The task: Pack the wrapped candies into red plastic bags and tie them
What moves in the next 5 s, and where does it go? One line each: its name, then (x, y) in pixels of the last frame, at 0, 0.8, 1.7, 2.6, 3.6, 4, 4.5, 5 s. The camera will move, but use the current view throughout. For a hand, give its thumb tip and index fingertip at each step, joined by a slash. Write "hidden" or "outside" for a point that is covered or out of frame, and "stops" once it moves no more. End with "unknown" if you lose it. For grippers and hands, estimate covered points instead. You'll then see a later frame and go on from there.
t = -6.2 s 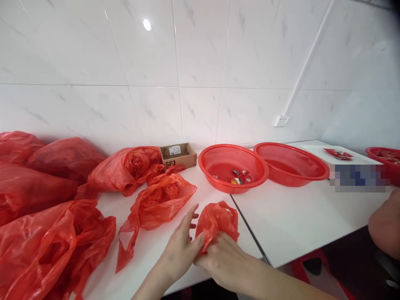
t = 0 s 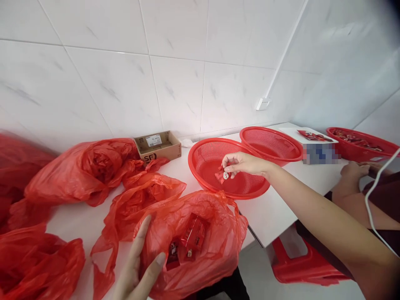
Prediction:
red plastic bag: (194, 243) (185, 241) (175, 255) (175, 264) (174, 238) (173, 240) (188, 245) (187, 230)
red and white wrapped candy: (223, 175) (183, 226) hidden hidden hidden hidden hidden hidden
left hand: (160, 242)/(149, 215) (153, 252)/(147, 224) (49, 219)/(83, 202) (137, 200)/(141, 162) (183, 181)/(190, 190) (179, 188)/(190, 191) (171, 210)/(186, 205) (172, 217)/(181, 197)
right hand: (225, 170)/(225, 169) (219, 212)/(214, 217) (249, 155)/(252, 147) (234, 157)/(232, 149) (192, 188)/(183, 183) (195, 205)/(196, 198) (189, 192)/(177, 189) (207, 186)/(207, 196)

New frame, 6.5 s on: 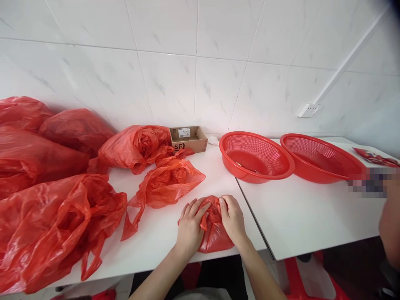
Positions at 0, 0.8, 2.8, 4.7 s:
left hand: (204, 217)/(210, 204) (195, 215)/(206, 203) unknown
right hand: (222, 199)/(219, 204) (219, 194)/(218, 199) (179, 243)/(187, 245) (183, 238)/(183, 236)

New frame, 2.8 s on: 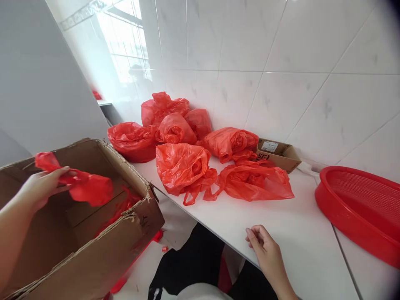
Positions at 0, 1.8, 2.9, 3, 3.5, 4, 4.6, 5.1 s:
red plastic bag stuffed with bags: (255, 181) (255, 181) (258, 183) (264, 187) (262, 186) (264, 196) (258, 183) (249, 171)
red plastic bag: hidden hidden hidden hidden hidden hidden (317, 239) (339, 272)
right hand: (248, 231)/(251, 240) (254, 230)/(253, 228) (287, 201)/(287, 199) (295, 207)/(293, 209) (270, 200)/(268, 195) unknown

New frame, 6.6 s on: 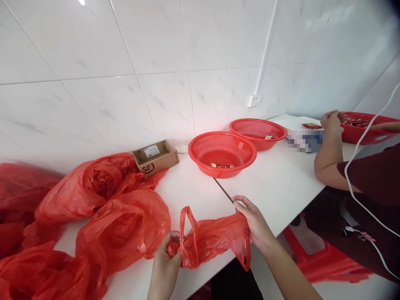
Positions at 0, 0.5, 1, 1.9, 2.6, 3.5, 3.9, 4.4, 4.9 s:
red plastic bag: (211, 238) (217, 245) (218, 246) (210, 230) (206, 215) (200, 216) (194, 220) (202, 216) (201, 219)
bunch of red wrapped candies and snack packets: (222, 166) (222, 166) (222, 166) (222, 166) (222, 166) (222, 166) (222, 166) (222, 166) (225, 174)
right hand: (236, 203)/(234, 203) (240, 202)/(238, 203) (242, 203)/(240, 204) (206, 238)/(204, 240) (215, 231)/(209, 219) (209, 208)/(216, 210) (217, 199)/(217, 197) (228, 172)/(228, 172) (215, 175)/(215, 170)

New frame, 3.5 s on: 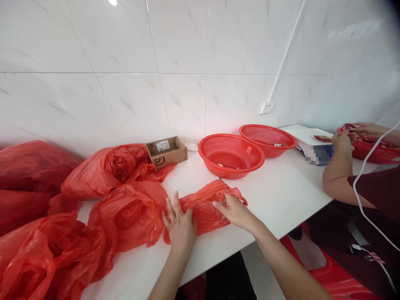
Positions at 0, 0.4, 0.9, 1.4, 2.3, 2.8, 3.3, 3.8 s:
bunch of red wrapped candies and snack packets: (228, 167) (228, 167) (228, 167) (230, 174) (213, 186) (214, 200) (206, 205) (198, 209)
left hand: (191, 217)/(194, 209) (172, 225)/(182, 214) (174, 206)/(179, 192) (178, 203)/(181, 194) (178, 207)/(179, 190) (178, 209)/(181, 190) (179, 211)/(182, 190) (181, 211)/(184, 190)
right hand: (215, 202)/(220, 205) (223, 194)/(222, 194) (235, 171)/(235, 172) (221, 174)/(222, 170) (200, 182)/(201, 185) (198, 198)/(197, 199) unknown

